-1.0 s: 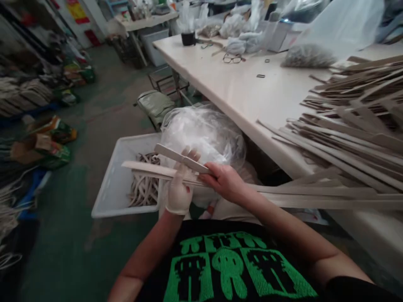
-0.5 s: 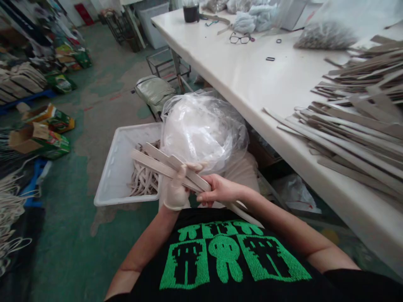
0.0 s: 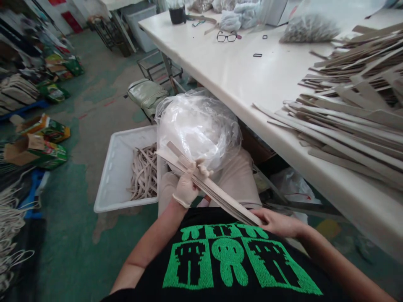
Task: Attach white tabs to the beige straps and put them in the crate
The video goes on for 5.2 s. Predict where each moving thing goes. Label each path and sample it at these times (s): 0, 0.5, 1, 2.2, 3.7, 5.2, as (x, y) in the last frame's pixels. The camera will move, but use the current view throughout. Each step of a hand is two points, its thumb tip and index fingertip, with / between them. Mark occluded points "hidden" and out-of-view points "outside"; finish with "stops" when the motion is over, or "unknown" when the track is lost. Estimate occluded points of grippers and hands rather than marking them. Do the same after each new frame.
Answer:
bunch of beige straps: (211, 188) (217, 182) (219, 176) (222, 150) (262, 159) (249, 179)
translucent white tab strip: hidden hidden hidden hidden (212, 170) (232, 187)
left hand: (194, 162)/(201, 160) (208, 174)/(224, 172) (204, 174)/(210, 177) (206, 171)/(209, 170) (212, 161)/(211, 168) (232, 186)/(230, 182)
right hand: (250, 231)/(247, 228) (219, 197)/(213, 202) (216, 188)/(216, 190) (217, 158)/(217, 157) (246, 172)/(248, 176) (239, 195)/(243, 203)

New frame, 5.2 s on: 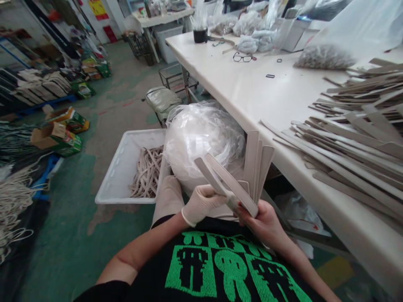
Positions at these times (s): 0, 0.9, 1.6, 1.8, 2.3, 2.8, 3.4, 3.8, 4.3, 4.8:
bunch of beige straps: (247, 193) (165, 186) (177, 184) (178, 182) (184, 186) (185, 188) (179, 191) (189, 177) (211, 165) (216, 153)
single beige strap: hidden hidden hidden hidden hidden hidden hidden (168, 197) (175, 213) (199, 198)
translucent white tab strip: (228, 198) (151, 198) (163, 196) (168, 197) (166, 199) hidden hidden hidden hidden hidden
left hand: (228, 196)/(227, 193) (141, 192)/(148, 188) (152, 189)/(157, 184) (162, 191)/(167, 186) (158, 188)/(159, 183) unknown
right hand: (234, 208)/(239, 217) (162, 203)/(172, 205) (176, 200)/(184, 202) (171, 196)/(178, 198) (181, 201)/(185, 203) (183, 207)/(185, 203) (185, 205)/(180, 199) (187, 201)/(190, 199) (205, 180)/(198, 182) (207, 156)/(201, 157)

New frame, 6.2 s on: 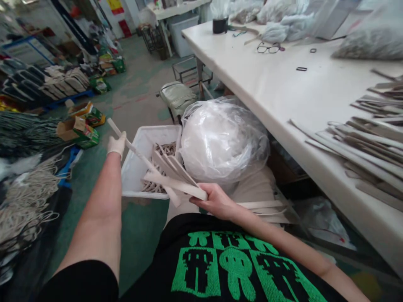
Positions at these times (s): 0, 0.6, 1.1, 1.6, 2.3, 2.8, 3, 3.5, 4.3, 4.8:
bunch of beige straps: (188, 185) (274, 190) (289, 189) (230, 164) (216, 154) (237, 139) (240, 137) (228, 149) (215, 194) (195, 190)
translucent white tab strip: hidden hidden hidden hidden (210, 168) (206, 186) (205, 185) (191, 186) (183, 190) (178, 193)
right hand: (192, 200)/(194, 201) (267, 195)/(256, 204) (285, 183)/(273, 185) (222, 182)/(221, 171) (217, 172)/(218, 170) (224, 152)/(227, 148) (225, 149)/(229, 145) (220, 151)/(217, 154) (207, 200)/(213, 213) (191, 202)/(195, 202)

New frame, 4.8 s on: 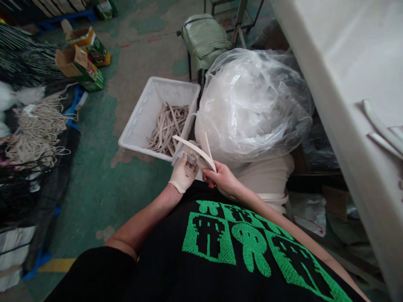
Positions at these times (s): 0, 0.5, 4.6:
left hand: (185, 153)/(190, 152) (196, 154)/(196, 151) unknown

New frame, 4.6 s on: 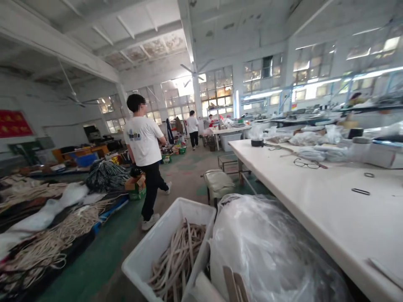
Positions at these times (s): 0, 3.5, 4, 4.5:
single beige strap: hidden outside (170, 272) hidden

